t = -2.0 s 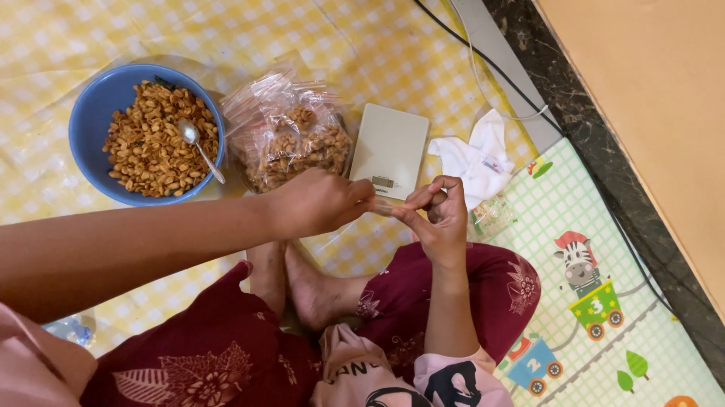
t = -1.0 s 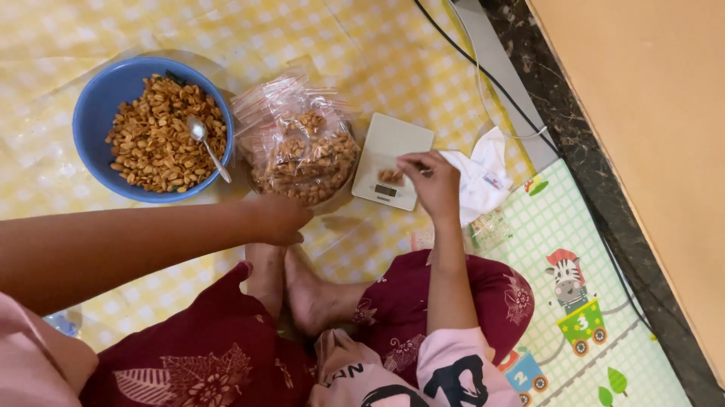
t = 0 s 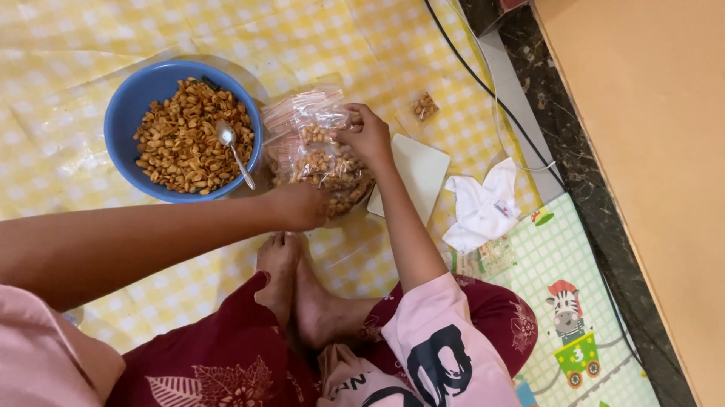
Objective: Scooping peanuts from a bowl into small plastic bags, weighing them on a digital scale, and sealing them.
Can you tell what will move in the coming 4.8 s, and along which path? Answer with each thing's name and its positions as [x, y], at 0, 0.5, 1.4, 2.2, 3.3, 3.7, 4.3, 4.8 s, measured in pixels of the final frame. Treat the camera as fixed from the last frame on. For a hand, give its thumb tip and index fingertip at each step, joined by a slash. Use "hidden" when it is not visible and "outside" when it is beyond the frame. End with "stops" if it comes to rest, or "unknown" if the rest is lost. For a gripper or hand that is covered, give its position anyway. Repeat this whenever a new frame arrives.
small clear zip bag of peanuts: [339, 131] [368, 214] [378, 229] [343, 222] [308, 206] [276, 216] [152, 171] [128, 159]
blue bowl of peanuts: [183, 132] [183, 132] [183, 132] [183, 132] [183, 132] [183, 132] [187, 133] [203, 152]
left hand: [324, 222]/[315, 216] [357, 198]/[361, 187] [377, 234]/[367, 224] [344, 225]/[333, 231] [310, 222]/[302, 177] [284, 221]/[273, 190] [186, 172]/[127, 139] [162, 152]/[96, 120]
right hand: [331, 139]/[345, 109] [362, 240]/[373, 212] [375, 238]/[400, 221] [349, 226]/[347, 215] [315, 211]/[310, 198] [277, 222]/[282, 201] [232, 174]/[246, 193] [246, 198]/[256, 207]

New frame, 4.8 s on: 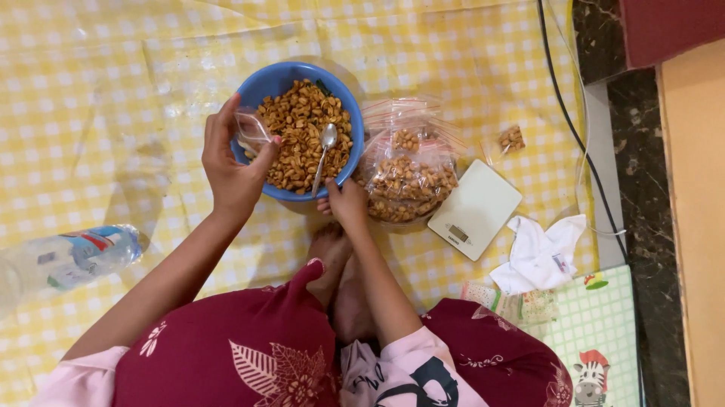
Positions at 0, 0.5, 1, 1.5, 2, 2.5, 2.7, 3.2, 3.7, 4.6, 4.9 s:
small clear zip bag of peanuts: [252, 132] [262, 134] [269, 139] [276, 140] [277, 141] [282, 134] [290, 134] [278, 133] [280, 135] stops
metal spoon: [323, 154] [332, 158] [335, 151] [346, 104] [349, 115] [348, 118] [328, 125] [360, 126] [342, 122] [322, 136] [336, 128]
left hand: [279, 132]/[237, 90] [295, 145]/[255, 101] [293, 149]/[268, 119] [295, 151]/[280, 117] [298, 156]/[279, 115] [300, 143]/[286, 104] [301, 145]/[292, 108] [297, 142]/[274, 107] [299, 144]/[276, 109] [301, 145]/[285, 111] [301, 144]/[283, 111]
right hand: [319, 184]/[322, 194] [307, 185]/[319, 187] [317, 170]/[327, 151] [371, 113]/[366, 111] [383, 119]/[370, 117] [391, 118]/[380, 115] [375, 117]/[361, 116] [392, 128]/[384, 126] [358, 134]/[353, 130] [356, 148]/[345, 142] [360, 153]/[355, 140]

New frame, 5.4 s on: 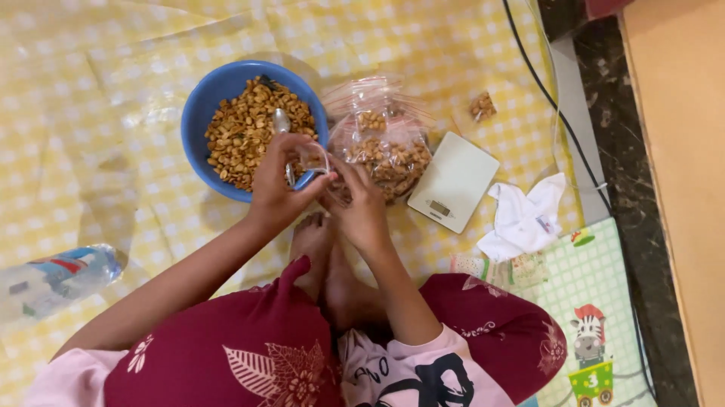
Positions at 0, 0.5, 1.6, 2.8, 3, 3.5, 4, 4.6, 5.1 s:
small clear zip bag of peanuts: [314, 164] [430, 195] [474, 168] stops
left hand: [336, 177]/[311, 139] [396, 224]/[403, 180] [389, 219]/[404, 190] [391, 221]/[405, 201] [392, 222]/[404, 205] stops
right hand: [312, 197]/[326, 158] [438, 202]/[435, 195] [482, 194]/[491, 184] [459, 224]/[467, 224] [457, 222]/[465, 220] [456, 218]/[464, 214] [462, 217]/[471, 212] [466, 218]/[476, 213] [473, 208]/[479, 206]

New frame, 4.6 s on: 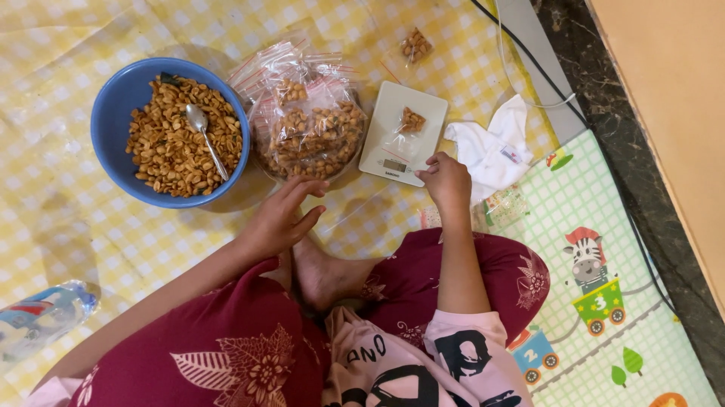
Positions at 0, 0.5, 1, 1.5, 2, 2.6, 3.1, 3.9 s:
small clear zip bag of peanuts: [410, 124] [410, 124] [407, 127] [347, 179] [293, 198] [220, 202] [178, 202] [183, 201]
metal spoon: [205, 137] [205, 137] [205, 137] [205, 137] [205, 137] [205, 137] [206, 142] [149, 110]
left hand: [321, 209]/[326, 189] [319, 208]/[327, 190] [319, 211]/[327, 190] [321, 206]/[314, 164] [306, 218]/[297, 164] [253, 214]/[228, 176] [217, 208]/[192, 184] [217, 212]/[200, 173]
right hand: [418, 178]/[428, 168] [422, 165]/[428, 161] [397, 157]/[405, 152] [371, 182]/[373, 172] [317, 206]/[309, 192] [231, 175]/[229, 168] [217, 160]/[222, 151] [156, 92]/[148, 94]

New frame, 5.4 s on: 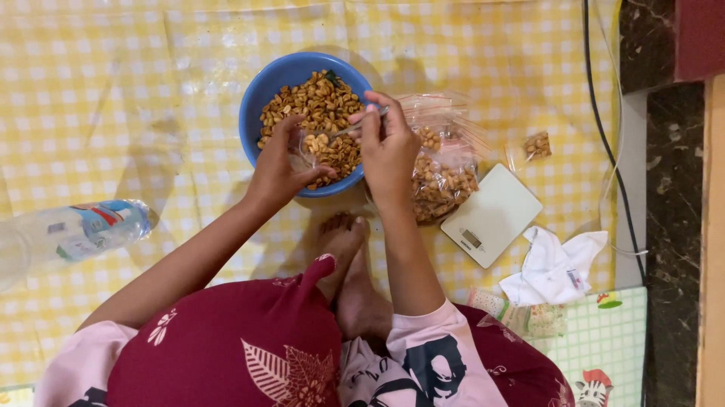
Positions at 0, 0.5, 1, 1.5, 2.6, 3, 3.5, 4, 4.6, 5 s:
small clear zip bag of peanuts: [308, 153] [307, 152] [290, 146] [293, 145] [524, 238] [520, 210] [517, 212] [517, 212] [519, 209] [515, 222]
metal spoon: [341, 132] [327, 140] [351, 126] [357, 147] stops
left hand: [335, 167]/[302, 114] [328, 164]/[304, 114] [310, 149]/[288, 108] [317, 147]/[289, 104] [403, 259]/[412, 249] [394, 249]/[390, 241] [397, 245]/[381, 228] [384, 234]/[380, 242] [396, 244]/[396, 249] [400, 247]/[404, 253]
right hand: [375, 107]/[366, 94] [337, 131]/[328, 115] [393, 130]/[383, 114] [346, 190]/[348, 187] [533, 245]/[531, 242] [517, 234]/[520, 222] [535, 247]/[544, 234] [509, 240]/[525, 231] [492, 234]/[505, 220] [523, 236]/[528, 229]

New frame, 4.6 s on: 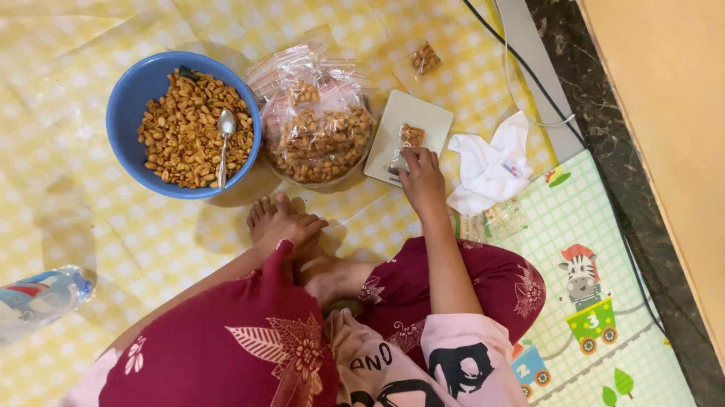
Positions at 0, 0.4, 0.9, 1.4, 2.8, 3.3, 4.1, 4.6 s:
small clear zip bag of peanuts: [410, 139] [399, 151] [289, 205] [226, 212] [219, 213] [209, 185] [379, 146] [412, 119]
metal spoon: [224, 142] [224, 142] [224, 142] [242, 145] [243, 125] [251, 135] [421, 226] [444, 234]
left hand: [309, 221]/[312, 226] [309, 222]/[317, 226] [304, 224]/[286, 176] [251, 218]/[218, 184] [247, 219]/[214, 183] [232, 192]/[195, 158] [389, 161]/[385, 131] [418, 131]/[415, 106]
right hand: [401, 173]/[402, 155] [411, 160]/[411, 152] [287, 199]/[288, 195] [255, 185]/[242, 182] [270, 103]/[264, 99] [285, 107]/[273, 100] [446, 224]/[441, 220] [465, 241]/[460, 235]

